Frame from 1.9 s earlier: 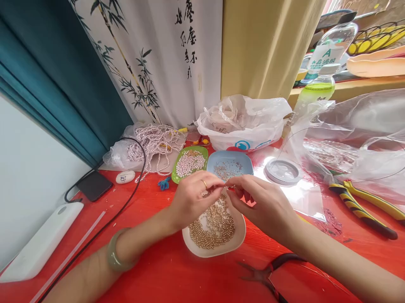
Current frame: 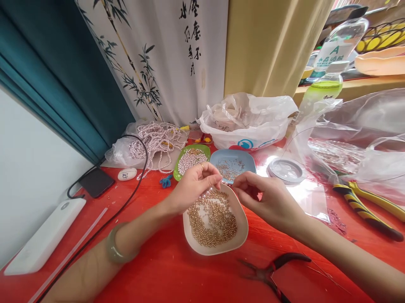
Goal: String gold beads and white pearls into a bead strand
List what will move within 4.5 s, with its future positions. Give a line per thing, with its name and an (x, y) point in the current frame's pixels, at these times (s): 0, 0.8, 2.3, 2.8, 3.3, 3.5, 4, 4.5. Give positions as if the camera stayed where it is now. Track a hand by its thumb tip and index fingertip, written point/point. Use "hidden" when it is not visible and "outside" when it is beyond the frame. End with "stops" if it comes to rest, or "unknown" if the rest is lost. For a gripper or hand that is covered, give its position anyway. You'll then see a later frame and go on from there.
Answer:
pearl and gold bead strand: (210, 192) (220, 192) (225, 191) (225, 191) (225, 192) (227, 191) (226, 191) (230, 193)
left hand: (224, 176)/(219, 179) (227, 187)/(222, 186) (223, 192)/(223, 193) (222, 190)/(225, 190) (225, 190)/(226, 191) (227, 192)/(225, 193) (228, 192)/(226, 195) (231, 194)/(229, 195)
right hand: (235, 189)/(236, 194) (232, 189)/(229, 198) (240, 190)/(230, 190) (238, 190)/(229, 187) (238, 191)/(232, 181) (237, 191)/(230, 187) (238, 193)/(234, 196) (242, 193)/(238, 197)

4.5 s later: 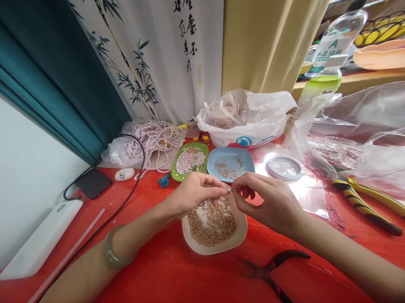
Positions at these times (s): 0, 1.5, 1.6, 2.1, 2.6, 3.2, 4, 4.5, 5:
pearl and gold bead strand: (228, 191) (227, 190) (227, 190) (227, 191) (212, 202) (216, 207) (227, 204) (234, 186) (266, 172)
left hand: (229, 193)/(228, 193) (227, 190)/(225, 194) (227, 191)/(226, 195) (229, 190)/(226, 193) (229, 186)/(223, 191) (231, 182)/(227, 200) (235, 191)/(238, 198) (229, 189)/(237, 191) (223, 201)/(228, 201)
right hand: (240, 191)/(236, 196) (235, 191)/(229, 187) (234, 191)/(230, 188) (239, 189)/(234, 189) (237, 202)/(226, 198) (233, 191)/(229, 199) (252, 164)/(255, 178) (273, 140)/(271, 145) (315, 119)/(325, 116)

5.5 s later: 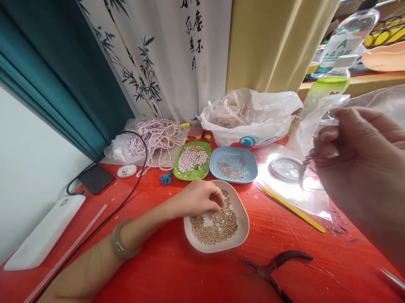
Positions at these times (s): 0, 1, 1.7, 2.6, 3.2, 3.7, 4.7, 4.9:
pearl and gold bead strand: (304, 168) (253, 190) (239, 199) (238, 197) (235, 196) (233, 194) (235, 185) (245, 198)
left hand: (220, 208)/(224, 209) (230, 199)/(230, 200) (230, 184)/(226, 185) (230, 187)/(228, 183) (229, 188)/(226, 184) (228, 191)/(230, 186) (229, 179)/(232, 178) (234, 191)/(243, 185)
right hand: (330, 117)/(341, 114) (253, 168)/(251, 169) (238, 193)/(238, 201) (237, 194)/(236, 200) (238, 196)/(235, 204) (235, 195)/(232, 202) (236, 192)/(233, 196) (240, 187)/(239, 192)

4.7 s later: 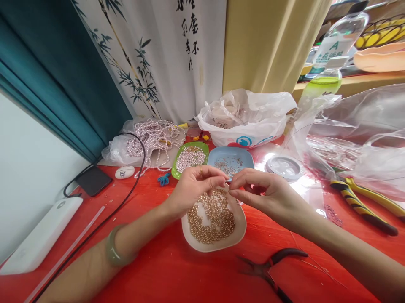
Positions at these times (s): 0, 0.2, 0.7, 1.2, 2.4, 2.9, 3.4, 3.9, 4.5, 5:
pearl and gold bead strand: (230, 184) (240, 196) (232, 197) (217, 181) (216, 174) (219, 171) (221, 174) (222, 176) (222, 179) (226, 181)
left hand: (224, 179)/(227, 177) (230, 190)/(238, 184) (224, 176)/(222, 180) (195, 151)/(195, 152) (195, 151)/(193, 153) (196, 153)/(194, 155) (200, 157)/(198, 159) (201, 159)/(199, 162) (204, 162)/(201, 165) (209, 165)/(205, 168)
right hand: (231, 191)/(229, 195) (235, 186)/(234, 191) (235, 178)/(227, 188) (231, 188)/(227, 198) (238, 188)/(229, 202) (243, 188)/(238, 198) (245, 189)/(245, 197) (241, 190)/(244, 200) (240, 194)/(242, 203) (240, 194)/(245, 205)

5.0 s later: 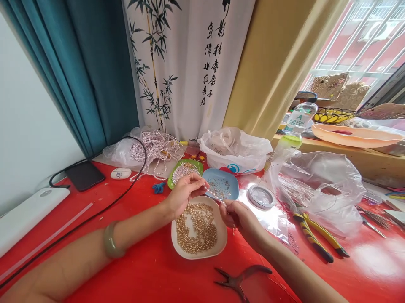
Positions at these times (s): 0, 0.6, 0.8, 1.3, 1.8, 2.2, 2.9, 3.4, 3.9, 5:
pearl and gold bead strand: (217, 197) (216, 200) (217, 201) (216, 203) (216, 204) (221, 209) (235, 240) (237, 241) (237, 240) (228, 233)
left hand: (206, 181)/(202, 183) (208, 184)/(204, 187) (208, 184)/(204, 186) (210, 188)/(206, 190) (212, 188)/(209, 192) (214, 192)/(211, 195) (218, 196)/(214, 200) (218, 197)/(217, 202) (220, 200)/(217, 204) (221, 212)/(219, 216)
right hand: (226, 210)/(228, 219) (224, 212)/(227, 219) (224, 211)/(227, 218) (224, 210)/(223, 218) (222, 208)/(223, 217) (223, 209)/(219, 217) (223, 213)/(222, 221) (223, 212)/(228, 222) (222, 211)/(233, 221) (217, 206)/(216, 212)

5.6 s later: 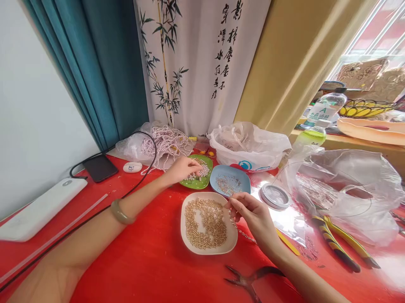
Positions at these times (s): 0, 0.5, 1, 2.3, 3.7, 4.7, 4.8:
pearl and gold bead strand: (239, 230) (236, 230) (238, 235) (237, 236) stops
left hand: (201, 169)/(202, 174) (193, 179)/(195, 179) (223, 192)/(223, 191) (225, 205)/(227, 193) (212, 210)/(208, 213) (220, 196)/(219, 197) (219, 196)/(220, 198)
right hand: (231, 199)/(230, 205) (224, 205)/(222, 212) (226, 205)/(228, 216) (224, 205)/(225, 214) (223, 206)/(224, 213) (222, 210)/(224, 221) (221, 210)/(225, 221)

